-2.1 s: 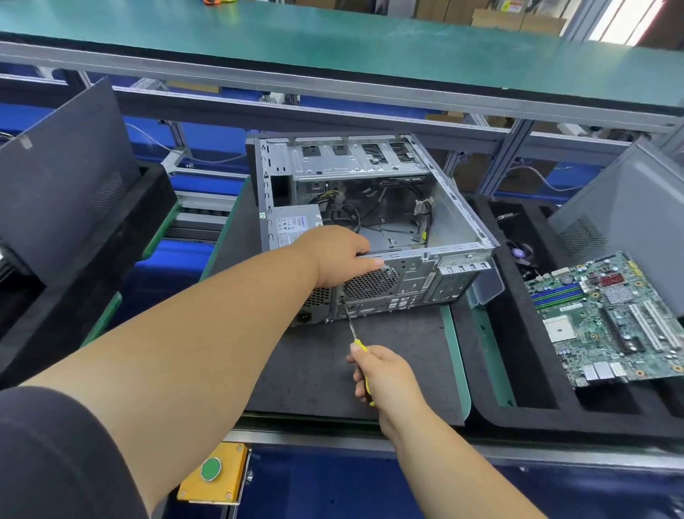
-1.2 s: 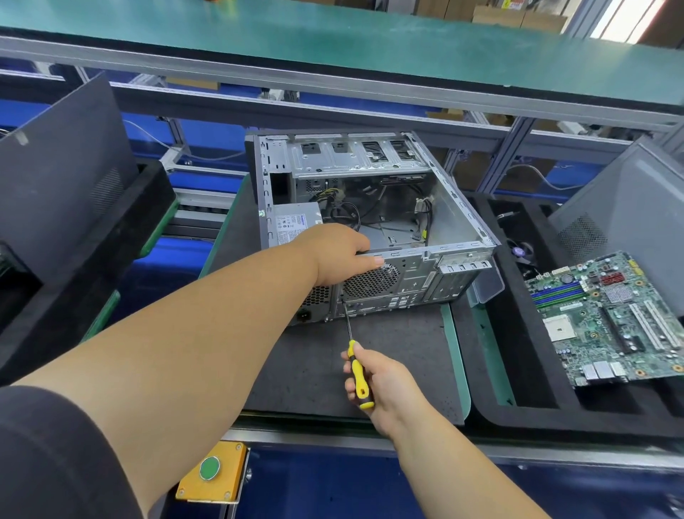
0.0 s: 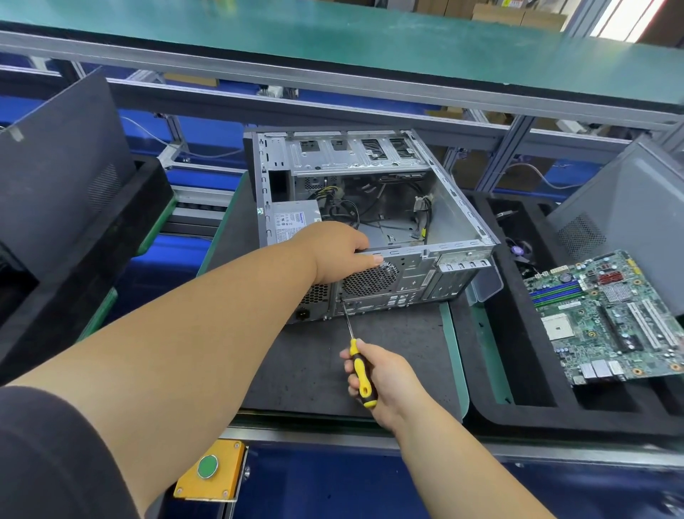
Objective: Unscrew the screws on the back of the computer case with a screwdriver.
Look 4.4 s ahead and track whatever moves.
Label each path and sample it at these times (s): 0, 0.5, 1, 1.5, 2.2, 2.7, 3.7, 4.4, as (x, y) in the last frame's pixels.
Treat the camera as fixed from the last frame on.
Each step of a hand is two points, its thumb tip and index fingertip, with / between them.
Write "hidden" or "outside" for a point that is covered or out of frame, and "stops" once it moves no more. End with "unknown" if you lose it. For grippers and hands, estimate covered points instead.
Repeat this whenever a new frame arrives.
yellow and black screwdriver: (357, 355) (359, 350) (358, 354) (366, 359) (442, 331) (546, 309) (582, 306) (574, 300)
left hand: (378, 253)/(351, 258) (378, 253)/(353, 259) (379, 253)/(352, 259) (378, 253)/(352, 258) (383, 255)/(356, 258) (425, 239)/(386, 244) (583, 302)/(584, 295) (501, 312)/(516, 314)
right hand: (356, 344)/(338, 359) (344, 340)/(352, 355) (347, 340)/(347, 351) (359, 349)/(357, 360) (430, 333)/(438, 347) (538, 317)/(538, 331) (584, 318)/(582, 328) (569, 310)/(571, 321)

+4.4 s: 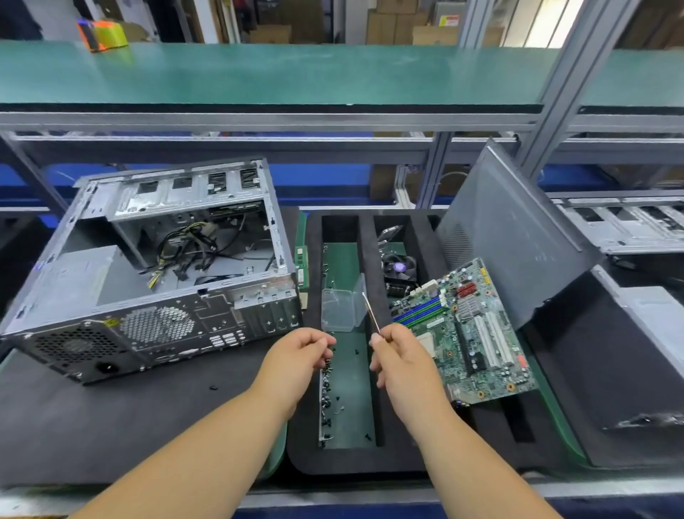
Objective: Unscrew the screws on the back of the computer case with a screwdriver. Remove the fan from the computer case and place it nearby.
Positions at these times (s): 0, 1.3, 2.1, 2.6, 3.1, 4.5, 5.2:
yellow and black screwdriver: (376, 324) (364, 343) (324, 322) (173, 228) (208, 255) (261, 193) (397, 225)
black square case fan: hidden hidden (205, 281) (205, 281) (209, 293) (204, 166) (331, 166)
left hand: (321, 342)/(334, 343) (272, 351)/(277, 354) (241, 329)/(249, 330) (111, 236)/(120, 235) (150, 251)/(154, 257) (145, 231)/(153, 223) (290, 181)/(294, 179)
right hand: (372, 336)/(371, 349) (348, 357)/(337, 364) (305, 325)/(303, 341) (156, 235)/(152, 244) (222, 262)/(228, 266) (239, 185)/(238, 185) (359, 210)/(364, 215)

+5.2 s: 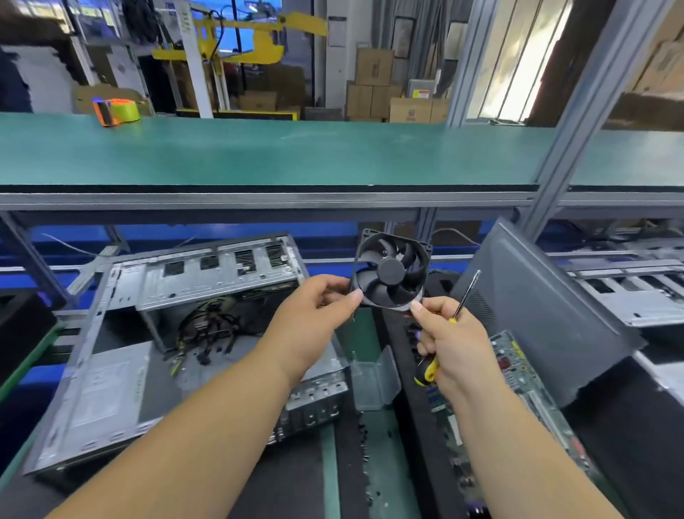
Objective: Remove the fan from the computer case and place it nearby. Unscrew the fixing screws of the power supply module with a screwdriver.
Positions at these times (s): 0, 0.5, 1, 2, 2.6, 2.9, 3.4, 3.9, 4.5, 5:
yellow and black screwdriver: (451, 321) (503, 336) (399, 317) (392, 310) (273, 356) (258, 376) (249, 405) (273, 425) outside outside
open metal computer case: (198, 348) (198, 348) (198, 348) (198, 348) (207, 357) (198, 363) (211, 369) (222, 381) stops
black square case fan: (391, 271) (441, 302) (380, 337) (376, 379) hidden hidden hidden hidden hidden hidden
left hand: (360, 291)/(357, 283) (407, 317)/(412, 327) (309, 332)/(314, 322) (279, 349)/(288, 341) (121, 410)/(131, 396) (91, 438)/(105, 410) (87, 458)/(101, 412) (87, 480)/(102, 426) (111, 490)/(134, 407) (97, 491)/(143, 404)
right hand: (410, 304)/(417, 310) (464, 323)/(464, 326) (384, 331)/(404, 345) (373, 321)/(388, 331) (264, 374)/(272, 381) (248, 381)/(263, 408) (243, 406)/(261, 440) (264, 452)/(272, 431) outside outside

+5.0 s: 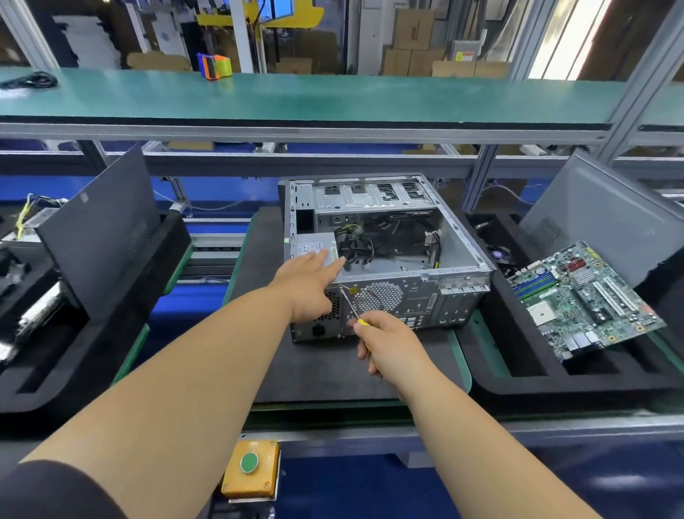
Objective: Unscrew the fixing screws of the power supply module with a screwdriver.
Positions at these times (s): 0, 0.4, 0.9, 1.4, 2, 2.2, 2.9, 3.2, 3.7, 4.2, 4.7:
yellow and black screwdriver: (359, 320) (358, 319) (359, 338) (353, 333) (356, 335) (356, 335) (352, 342) (354, 338) (351, 342) (353, 339) (356, 338)
left hand: (324, 301)/(342, 254) (325, 299)/(342, 253) (320, 300)/(342, 254) (317, 300)/(342, 254) (319, 299)/(342, 255) (319, 284)/(334, 251) (349, 299)/(349, 308) (349, 301)/(348, 309) (332, 299)/(350, 298) (333, 296)/(350, 298) (329, 293)/(349, 297)
right hand: (357, 322)/(349, 327) (356, 321)/(347, 324) (350, 320)/(335, 334) (353, 313)/(337, 336) (357, 327)/(335, 339) (354, 324)/(339, 336) (342, 317)/(336, 339) (358, 323)/(330, 341) (342, 325)/(337, 340) (352, 327)/(336, 338) (345, 320)/(337, 337)

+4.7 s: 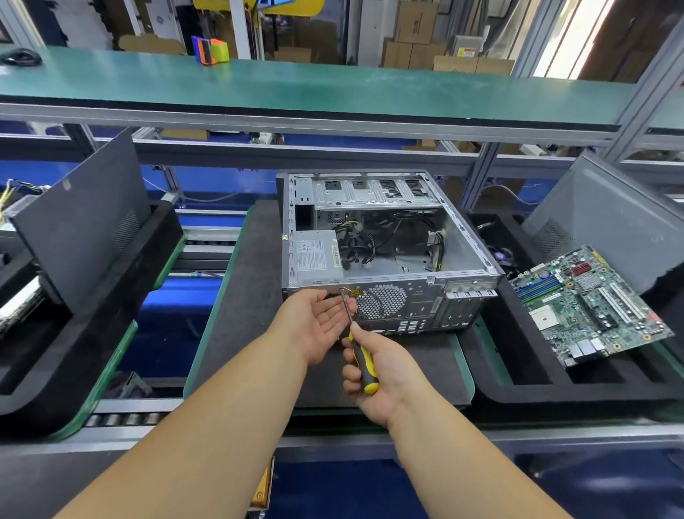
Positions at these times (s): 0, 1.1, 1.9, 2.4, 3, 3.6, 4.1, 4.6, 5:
yellow and black screwdriver: (358, 345) (356, 345) (353, 347) stops
left hand: (330, 295)/(351, 300) (335, 297)/(352, 300) (350, 295)/(354, 305) (345, 298)/(351, 300) (352, 303)/(353, 313) (350, 304)/(354, 309) (345, 305)/(355, 307) stops
right hand: (347, 325)/(338, 343) (347, 326)/(334, 343) (346, 323)/(326, 340) (336, 332)/(325, 341) (328, 335)/(330, 339) (339, 345)/(332, 354) (332, 342)/(338, 346) (336, 350)/(335, 357) (341, 342)/(323, 353)

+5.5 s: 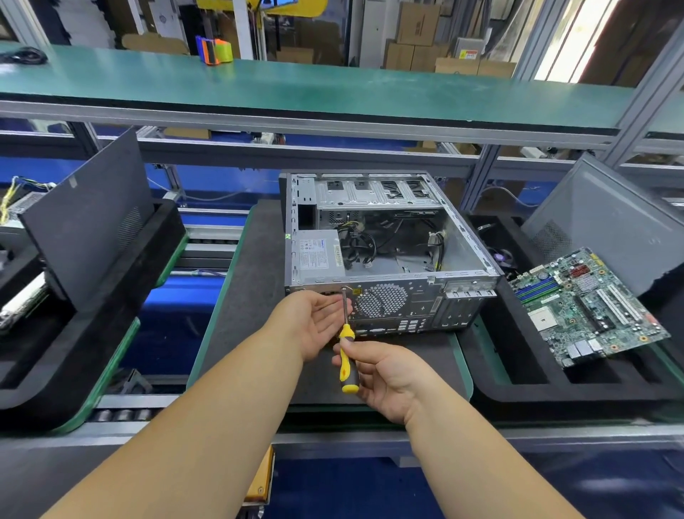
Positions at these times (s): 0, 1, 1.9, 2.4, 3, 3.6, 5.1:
left hand: (330, 304)/(347, 301) (332, 296)/(351, 298) (331, 300)/(349, 300) (331, 305)/(349, 302) (337, 299)/(354, 301) (339, 295)/(354, 300) (341, 292)/(353, 298)
right hand: (334, 345)/(330, 352) (353, 330)/(335, 341) (349, 326)/(335, 343) (353, 328)/(333, 340) (346, 325)/(338, 344) (343, 329)/(336, 345) (351, 329)/(332, 338)

